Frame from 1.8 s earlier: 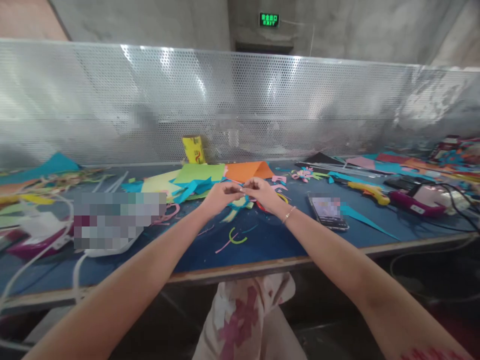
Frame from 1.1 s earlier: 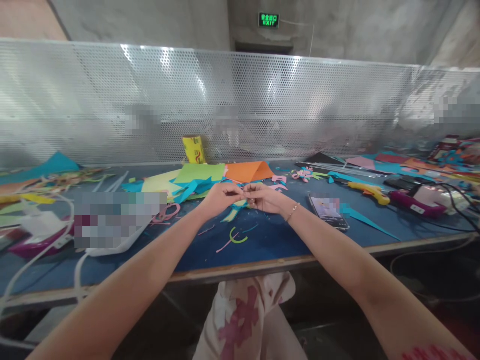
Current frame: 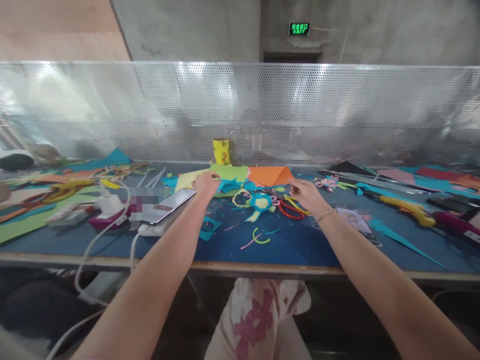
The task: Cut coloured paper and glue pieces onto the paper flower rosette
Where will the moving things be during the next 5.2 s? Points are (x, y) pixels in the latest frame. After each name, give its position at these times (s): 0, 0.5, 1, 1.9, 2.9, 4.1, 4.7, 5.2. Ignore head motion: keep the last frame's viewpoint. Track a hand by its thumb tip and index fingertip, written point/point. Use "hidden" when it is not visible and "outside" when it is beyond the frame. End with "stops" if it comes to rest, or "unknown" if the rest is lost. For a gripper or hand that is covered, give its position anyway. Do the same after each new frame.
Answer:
bunch of green, yellow and blue paper sheets: (223, 178) (223, 178) (223, 178) (223, 178) (223, 178) (223, 178) (223, 178) (217, 170)
left hand: (221, 180)/(220, 180) (232, 184)/(234, 181) (233, 195)/(238, 193) (270, 199)/(269, 199) (268, 203)/(267, 202) (255, 192)/(251, 195) (230, 197)/(237, 191) (209, 174)/(210, 170)
right hand: (291, 182)/(292, 183) (297, 183)/(295, 180) (300, 188)/(300, 184) (268, 194)/(269, 196) (266, 198)/(267, 200) (273, 186)/(268, 194) (280, 188)/(281, 186) (282, 186)/(280, 186)

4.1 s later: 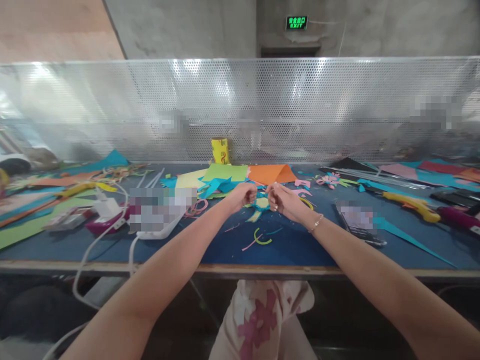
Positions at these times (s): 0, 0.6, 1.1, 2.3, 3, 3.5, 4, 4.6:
left hand: (256, 192)/(251, 195) (230, 198)/(237, 191) (208, 174)/(210, 170) (225, 197)/(223, 187) (215, 184)/(216, 185) (233, 188)/(237, 179) (235, 195)/(237, 193) (223, 178)/(225, 176)
right hand: (274, 185)/(269, 193) (281, 187)/(282, 185) (283, 185)/(281, 185) (278, 189)/(281, 195) (278, 190)/(280, 194) (278, 190)/(281, 195) (288, 195)/(287, 194) (287, 209)/(291, 200)

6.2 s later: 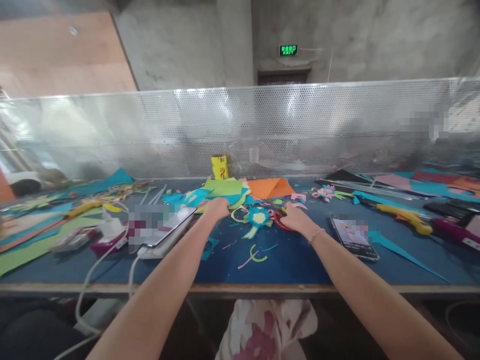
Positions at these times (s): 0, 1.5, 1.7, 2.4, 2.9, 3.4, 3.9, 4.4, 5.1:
red and yellow handled scissors: (280, 218) (278, 207) (278, 207) (287, 199) (288, 198) (290, 199) (295, 198) (296, 196) (295, 194)
pink paper sheet: hidden (246, 180) (245, 178) (248, 165) (258, 176) (253, 181) (262, 189) (266, 191) (254, 202)
left hand: (225, 210)/(227, 210) (249, 171)/(244, 170) (247, 164)/(245, 161) (238, 161)/(238, 160) (254, 187)/(249, 179) (247, 190)/(244, 180) (254, 196)/(251, 189) (256, 192)/(259, 189) (244, 192)/(238, 181)
right hand: (280, 218)/(285, 211) (280, 221)/(281, 215) (281, 221)/(281, 215) (284, 208)/(288, 204) (278, 202)/(281, 195) (282, 194)/(285, 193) (286, 196)/(292, 192) (286, 196)/(291, 191) (298, 183)/(287, 187)

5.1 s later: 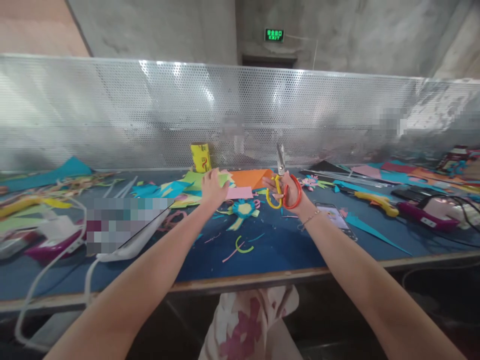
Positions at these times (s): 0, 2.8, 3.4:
pink paper sheet: (239, 193) (246, 186) (245, 172)
left hand: (228, 183)/(221, 171) (231, 173)/(238, 170) (249, 186)/(247, 180)
right hand: (285, 172)/(274, 176) (268, 188)/(275, 183) (267, 185)/(277, 178)

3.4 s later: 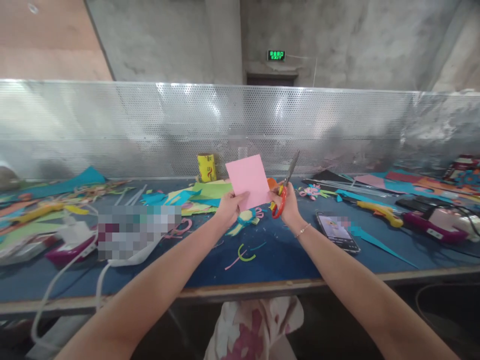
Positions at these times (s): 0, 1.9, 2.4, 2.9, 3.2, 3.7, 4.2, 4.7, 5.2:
red and yellow handled scissors: (284, 189) (269, 202) stops
pink paper sheet: (248, 181) (231, 168) (232, 168) (232, 168) (232, 168) (236, 171) (236, 174) (240, 174) (243, 176)
right hand: (269, 194)/(279, 187) (256, 203)/(261, 206) (256, 202)/(262, 206) (259, 201)/(263, 205) (258, 201)/(263, 207) (258, 198)/(261, 206) (258, 196)/(262, 206) (260, 195)/(263, 205) (262, 194)/(263, 205)

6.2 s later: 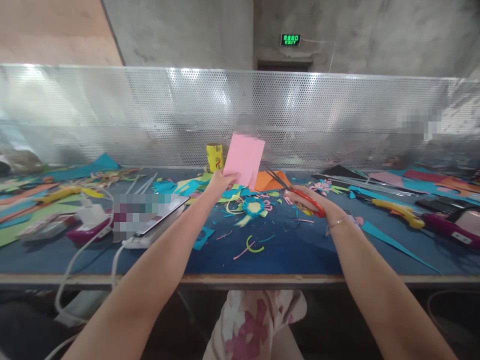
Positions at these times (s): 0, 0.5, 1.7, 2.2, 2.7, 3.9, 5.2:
red and yellow handled scissors: (296, 194) (291, 200) (284, 209) (274, 213) (280, 201) (278, 202) (275, 203)
pink paper sheet: (244, 160) (258, 171) (234, 189) (233, 190) stops
small pink paper strip: hidden hidden (267, 211) (265, 204) (264, 197) (247, 174) (246, 173)
left hand: (241, 176)/(235, 177) (247, 186)/(244, 186) (230, 190)/(226, 185) unknown
right hand: (286, 195)/(291, 200) (282, 205)/(285, 207) (270, 209)/(276, 202) (269, 209)/(270, 208) (266, 204)/(270, 193) (265, 199)/(270, 200) (262, 199)/(266, 201)

